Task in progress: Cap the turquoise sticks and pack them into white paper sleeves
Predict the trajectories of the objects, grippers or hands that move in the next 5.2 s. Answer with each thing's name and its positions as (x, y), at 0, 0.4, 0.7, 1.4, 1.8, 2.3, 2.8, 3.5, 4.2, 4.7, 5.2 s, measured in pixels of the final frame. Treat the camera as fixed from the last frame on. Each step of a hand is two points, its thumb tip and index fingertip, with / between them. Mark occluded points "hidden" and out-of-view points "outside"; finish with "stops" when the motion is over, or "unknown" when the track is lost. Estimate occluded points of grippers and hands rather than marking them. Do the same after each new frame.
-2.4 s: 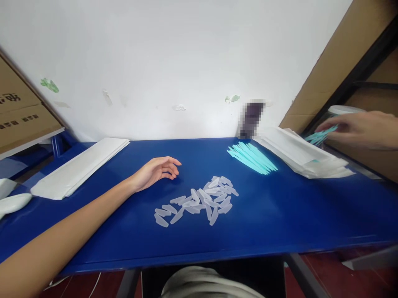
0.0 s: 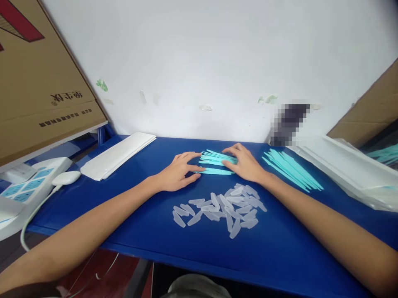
left hand: (200, 177)/(208, 172) (200, 177)/(209, 163) (201, 180)/(209, 165) (203, 179)/(208, 164) (203, 179)/(208, 165) (202, 178)/(207, 165) (203, 178)/(206, 160) (203, 177)/(205, 160) unknown
right hand: (223, 161)/(222, 154) (223, 161)/(220, 158) (223, 165)/(218, 166) (223, 164)/(218, 165) (222, 164)/(217, 163) (222, 165)/(216, 163) (222, 165)/(216, 161) (222, 165)/(217, 162) (223, 162)/(218, 161) (227, 156)/(223, 161) (258, 172)/(269, 180)

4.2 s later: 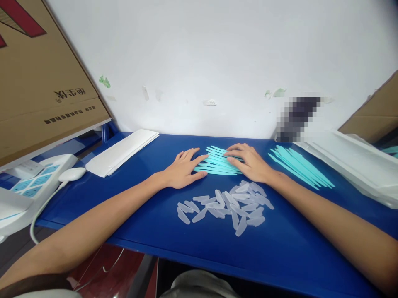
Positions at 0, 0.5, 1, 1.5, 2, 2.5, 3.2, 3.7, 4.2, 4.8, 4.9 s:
right hand: (228, 159)/(222, 157) (232, 153)/(228, 158) (264, 168)/(276, 177) (228, 157)/(228, 156) (228, 155)/(226, 153) (231, 157)/(224, 159) (226, 158)/(223, 154) (222, 162)/(221, 153) (224, 159)/(226, 149) (222, 163)/(224, 150) (221, 165)/(223, 151)

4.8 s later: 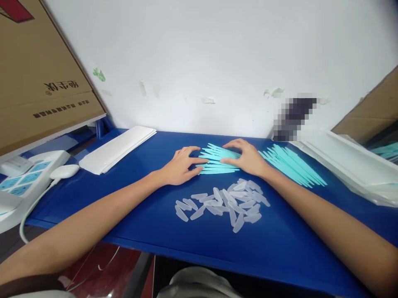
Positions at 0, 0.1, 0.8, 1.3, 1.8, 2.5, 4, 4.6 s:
translucent plastic cap: hidden hidden hidden hidden (210, 190) (188, 146) (197, 169) (203, 174)
left hand: (203, 168)/(209, 162) (203, 168)/(209, 161) (200, 165)/(204, 157) (200, 183)/(196, 180) (205, 188)/(207, 187) (184, 145)/(183, 150) (200, 165)/(197, 167) (200, 179)/(200, 178)
right hand: (220, 161)/(222, 149) (219, 164)/(221, 149) (225, 152)/(224, 150) (224, 171)/(225, 169) (229, 170)/(231, 172) (241, 160)/(245, 166) (237, 163)/(237, 165) (241, 160)/(242, 164)

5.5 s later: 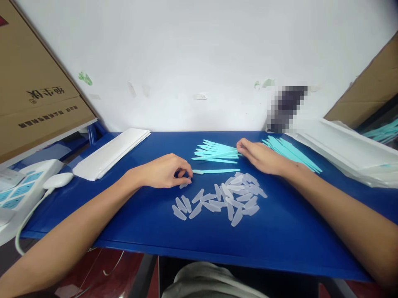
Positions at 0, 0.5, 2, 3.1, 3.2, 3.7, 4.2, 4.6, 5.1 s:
turquoise stick: hidden hidden hidden hidden (217, 154) (214, 155) (211, 159) (210, 162) (214, 167)
translucent plastic cap: (185, 184) (178, 162) (191, 163) hidden hidden (190, 169) stops
translucent plastic cap: (198, 196) (198, 196) (198, 196) (197, 183) (190, 166) (189, 157) (191, 161) (194, 163) (193, 163)
left hand: (193, 183)/(190, 182) (179, 158)/(176, 162) (193, 164)/(191, 166) (196, 183)/(196, 185) (194, 169)/(194, 170) (189, 157)/(190, 158) (191, 161)/(193, 161) (193, 163)/(195, 164) (208, 197)/(211, 193)
right hand: (239, 149)/(242, 153) (233, 151)/(237, 157) (227, 160)/(233, 167) (235, 153)/(236, 157) (236, 151)/(238, 154) (234, 153)/(237, 158) (228, 156)/(229, 160) (225, 158)/(228, 164) (234, 158)/(236, 160)

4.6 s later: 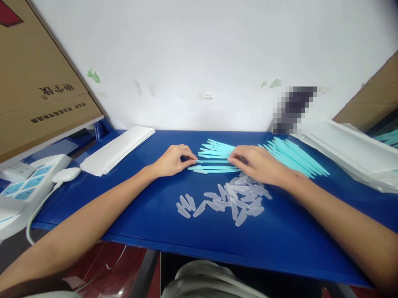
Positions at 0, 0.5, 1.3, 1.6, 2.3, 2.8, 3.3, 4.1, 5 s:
turquoise stick: hidden (220, 156) (218, 158) (217, 158) (218, 153) (215, 158) (217, 162) stops
translucent plastic cap: (210, 195) (213, 195) (201, 155) (194, 157) (195, 158) (196, 158) (200, 159) hidden (196, 161)
translucent plastic cap: hidden hidden hidden hidden (218, 203) (218, 203) (218, 203) (215, 182) (194, 156)
left hand: (197, 162)/(199, 163) (212, 195)/(215, 192) (197, 156)/(197, 158) (193, 157)/(194, 158) (195, 156)/(195, 158) (195, 157)/(196, 159) (197, 158)/(200, 160) (212, 178)/(211, 181) (193, 154)/(193, 156)
right hand: (230, 158)/(233, 164) (239, 158)/(240, 160) (236, 158)/(235, 158) (236, 158)/(233, 157) (240, 155)/(243, 159) (235, 156)/(234, 160) (240, 154)/(237, 154) (242, 148)/(246, 154) (238, 149)/(239, 152)

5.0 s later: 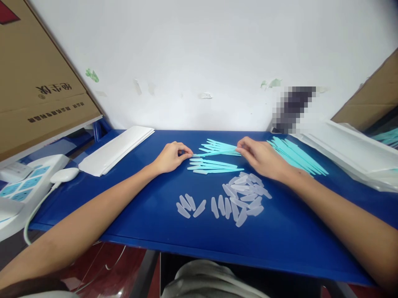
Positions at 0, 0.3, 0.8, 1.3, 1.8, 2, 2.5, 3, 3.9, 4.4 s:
turquoise stick: (215, 153) (215, 157) (217, 161) (217, 161) (217, 161) (217, 161) (217, 161) hidden hidden hidden
turquoise stick: hidden hidden (219, 151) (220, 152) (221, 150) (221, 149) (218, 148) (218, 159) stops
translucent plastic cap: (215, 207) (215, 207) (215, 207) (213, 206) (193, 147) (191, 148) (198, 150) (199, 157) stops
translucent plastic cap: (221, 205) (221, 205) (221, 205) (221, 205) (221, 205) (221, 205) (221, 205) (221, 205) (222, 202) (218, 177)
left hand: (192, 154)/(193, 156) (193, 156)/(195, 157) (206, 173)/(208, 173) (217, 216)/(212, 208) (194, 149)/(195, 149) (192, 149)/(192, 148) (195, 152)/(196, 151) (196, 156)/(197, 155) (217, 204)/(223, 202) (211, 178)/(221, 179)
right hand: (237, 149)/(238, 152) (232, 157)/(235, 160) (238, 156)/(240, 158) (239, 154)/(242, 158) (243, 146)/(245, 150) (244, 143)/(245, 147) (240, 144)/(242, 149) (240, 153)/(242, 155) stops

